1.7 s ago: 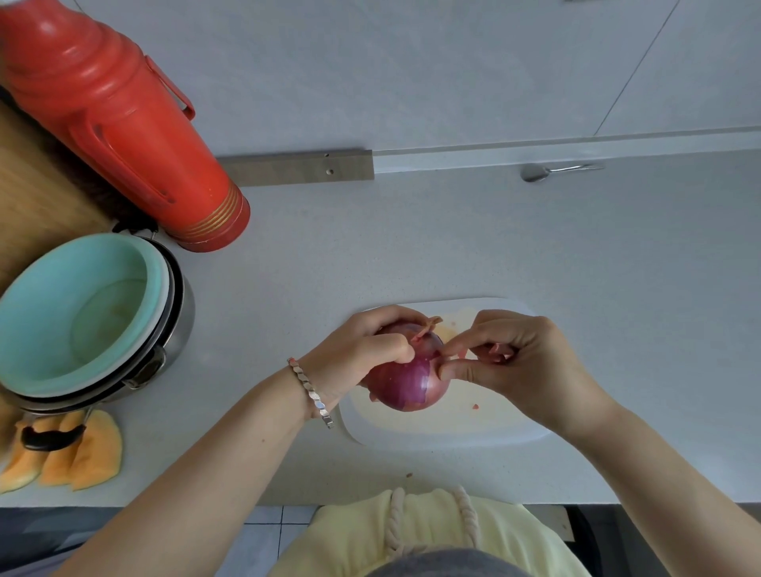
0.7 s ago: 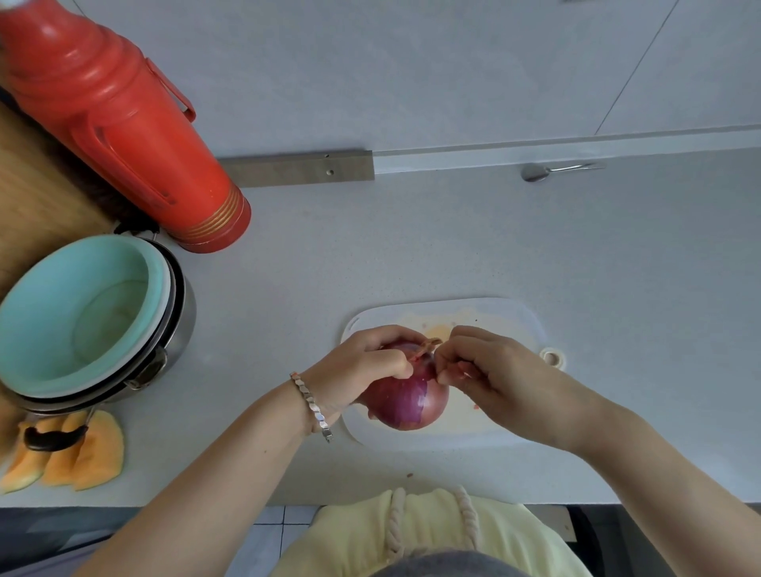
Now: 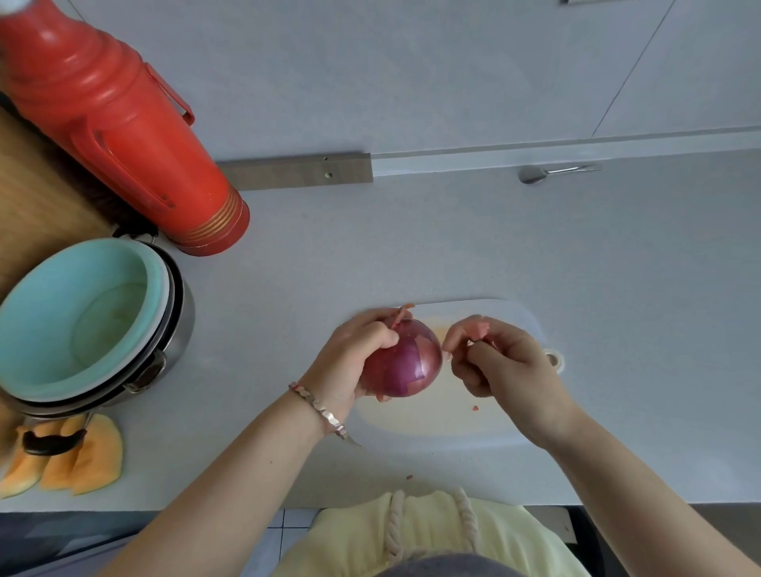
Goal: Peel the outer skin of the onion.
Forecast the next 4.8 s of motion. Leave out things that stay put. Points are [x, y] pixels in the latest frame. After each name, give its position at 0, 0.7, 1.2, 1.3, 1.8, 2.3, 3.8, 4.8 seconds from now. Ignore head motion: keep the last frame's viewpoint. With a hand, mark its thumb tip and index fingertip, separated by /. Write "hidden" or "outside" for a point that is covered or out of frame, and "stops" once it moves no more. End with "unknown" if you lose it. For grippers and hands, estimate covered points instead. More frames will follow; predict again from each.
red onion: [402, 358] [395, 328] [398, 331] [398, 331] [398, 343] [403, 343] [404, 355] [398, 363]
bunch of onion skin scraps: [478, 334] [477, 339] [477, 343] [477, 343] [466, 345] [471, 350] [485, 350] [483, 359]
left hand: [403, 348]/[419, 320] [419, 347]/[386, 293] [434, 346]/[385, 300] [433, 348]/[385, 303] [431, 367]/[388, 316] [414, 328]/[407, 310] [422, 326]/[434, 332] [414, 324]/[427, 346]
right hand: [468, 352]/[450, 355] [443, 316]/[430, 325] [440, 324]/[423, 343] [437, 325]/[430, 348] [437, 341]/[429, 351] [485, 315]/[478, 345] [426, 360]/[425, 338] [437, 351]/[439, 364]

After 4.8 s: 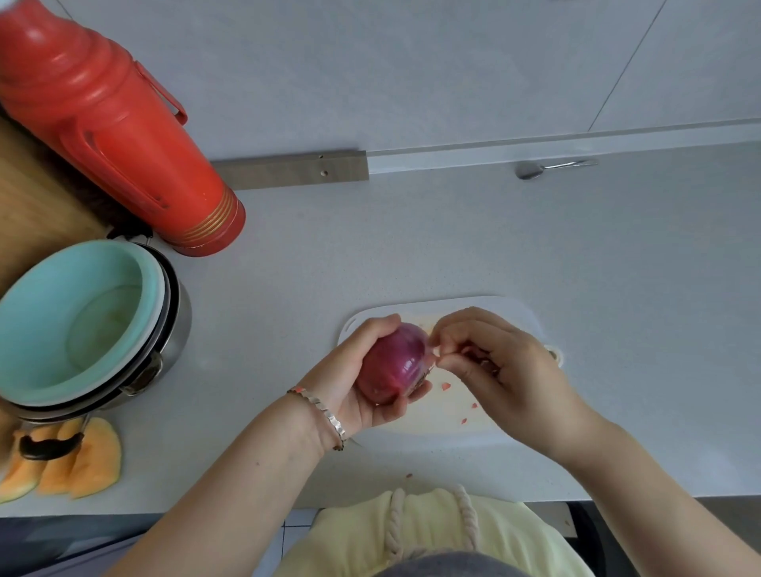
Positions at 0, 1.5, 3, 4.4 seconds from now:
red onion: [395, 363] [413, 360] [409, 380] [410, 364]
bunch of onion skin scraps: [480, 358] hidden [496, 375] [490, 352]
left hand: [411, 323]/[425, 345] [422, 380]/[427, 316] [415, 392]/[431, 341] [419, 351]/[432, 335]
right hand: [434, 351]/[436, 364] [451, 341]/[467, 353] [436, 383]/[437, 385] [435, 367]/[433, 354]

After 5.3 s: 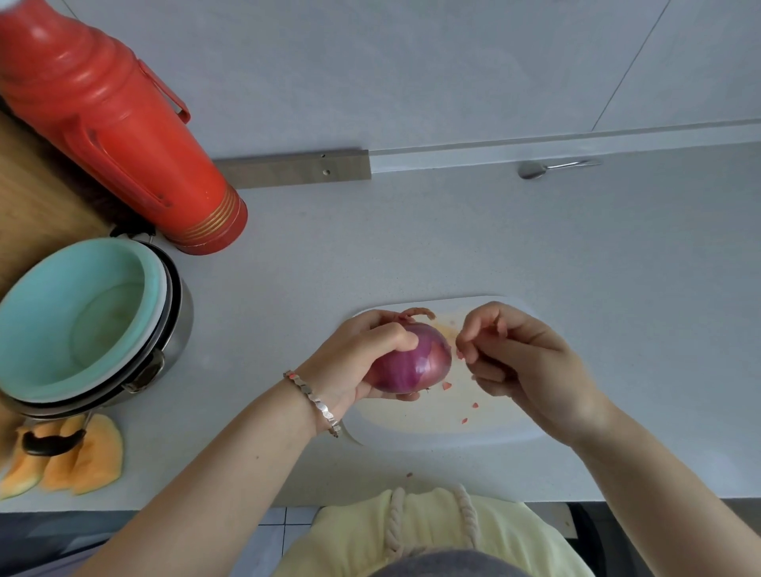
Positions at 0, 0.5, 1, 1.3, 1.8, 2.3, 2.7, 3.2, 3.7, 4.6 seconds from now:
red onion: [409, 358] [410, 351] [413, 355] [411, 356] [407, 355] [406, 352] [408, 340] [416, 358] [416, 381] [414, 359]
bunch of onion skin scraps: [499, 353] [504, 354] [489, 346] [485, 345] [484, 351] [459, 323] [526, 357] [517, 345] [506, 358] [506, 341]
left hand: [420, 355]/[426, 330] [417, 343]/[424, 323] [425, 349]/[428, 329] [421, 344]/[429, 330] [421, 336]/[432, 332] [405, 315]/[436, 332] [414, 318]/[438, 304] [417, 377]/[429, 327] [421, 401]/[439, 344] [416, 360]/[434, 331]
right hand: [475, 339]/[469, 350] [507, 291]/[517, 353] [443, 343]/[436, 343] [440, 346]/[439, 351] [443, 347]/[451, 364] [456, 327]/[467, 338] [517, 350]/[520, 361] [449, 361]/[446, 349] [444, 401]/[453, 388] [452, 342]/[481, 348]

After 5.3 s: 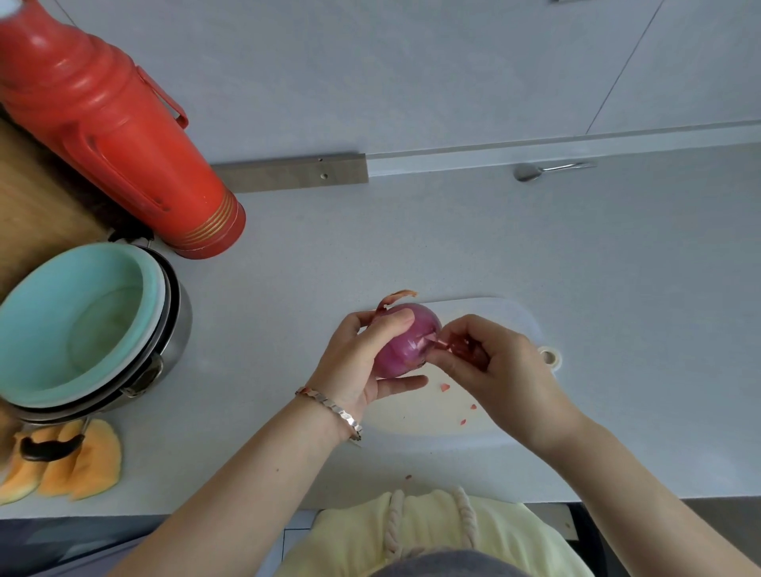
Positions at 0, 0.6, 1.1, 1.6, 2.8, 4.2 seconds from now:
red onion: [404, 340] [403, 344] [398, 335] [395, 332] [387, 329] [398, 336]
bunch of onion skin scraps: [468, 349] [474, 346] [487, 330] [467, 337] [489, 362] hidden
left hand: [413, 320]/[405, 315] [401, 304]/[437, 321] [384, 291]/[410, 315] [392, 297]/[403, 304] [378, 290]/[398, 304] [396, 298]/[410, 313]
right hand: [417, 354]/[438, 356] [431, 340]/[440, 355] [460, 303]/[459, 345] [427, 321]/[418, 344] [474, 357]/[489, 359] [474, 349]/[474, 365]

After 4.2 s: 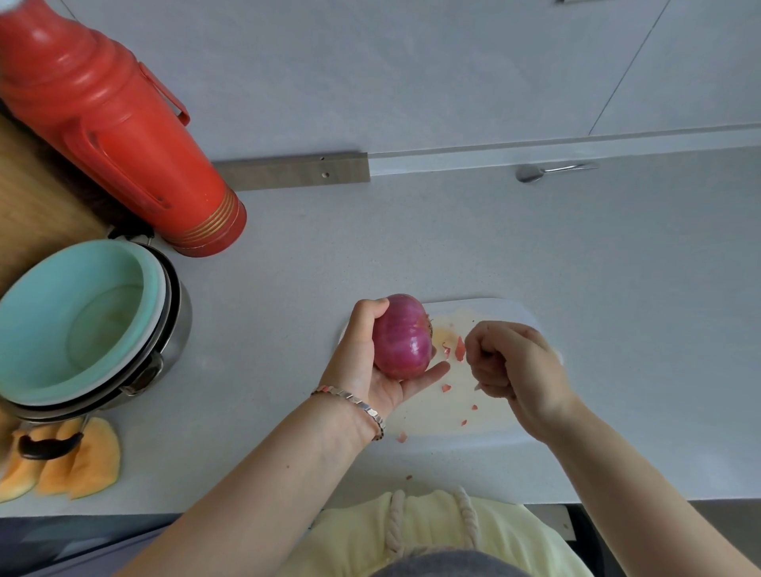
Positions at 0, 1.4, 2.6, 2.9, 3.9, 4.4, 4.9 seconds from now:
red onion: [402, 337] [424, 362] [415, 372] [413, 368] [424, 375] stops
bunch of onion skin scraps: hidden [508, 347] [486, 356] [486, 359] [504, 354] [504, 357] [508, 360]
left hand: [399, 298]/[414, 314] [429, 318]/[460, 343] [432, 329]/[452, 356] [423, 325]/[450, 358] [434, 327]/[463, 366] [434, 327]/[462, 368] [438, 328]/[463, 372]
right hand: [477, 350]/[478, 366] [439, 362]/[437, 346] [435, 356]/[436, 360] [443, 352]/[438, 360] [442, 364]/[436, 359] stops

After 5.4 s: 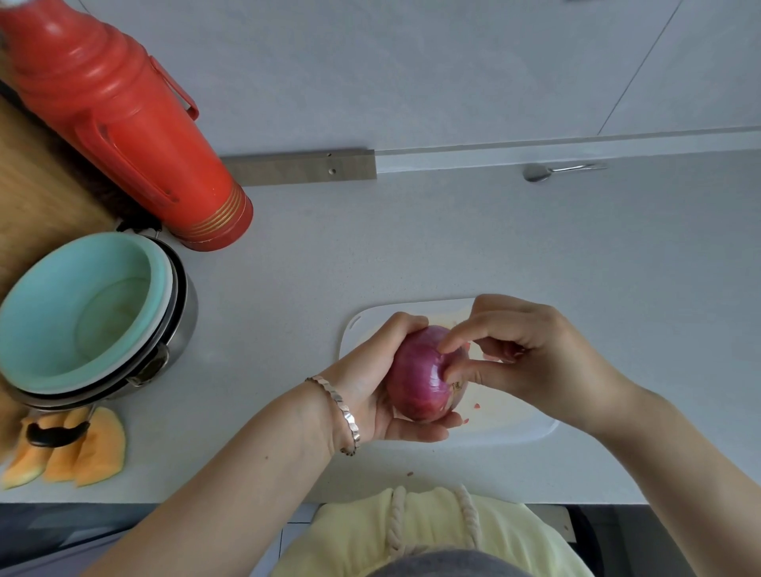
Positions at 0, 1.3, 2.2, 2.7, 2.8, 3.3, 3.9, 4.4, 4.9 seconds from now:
red onion: [426, 372] [418, 354] [418, 362] [419, 363] [418, 363] [416, 364] [414, 367] [411, 375] [411, 373]
bunch of onion skin scraps: [509, 351] [513, 364] [517, 377] [513, 380] [513, 381] [509, 379] [505, 371] [507, 375] [516, 376]
left hand: [438, 322]/[462, 364] [420, 345]/[452, 323] [427, 338]/[460, 345] [427, 343]/[460, 350] [430, 343]/[460, 350] [431, 345]/[457, 352] [429, 346]/[454, 351] [439, 356]/[454, 360] [436, 348]/[459, 361]
right hand: [442, 365]/[434, 352] [440, 368]/[439, 343] [447, 356]/[437, 346] [446, 358]/[439, 344] [447, 358]/[442, 349] [438, 368]/[431, 346] [441, 375]/[441, 356] [439, 376]/[442, 376] [442, 366]/[437, 361]

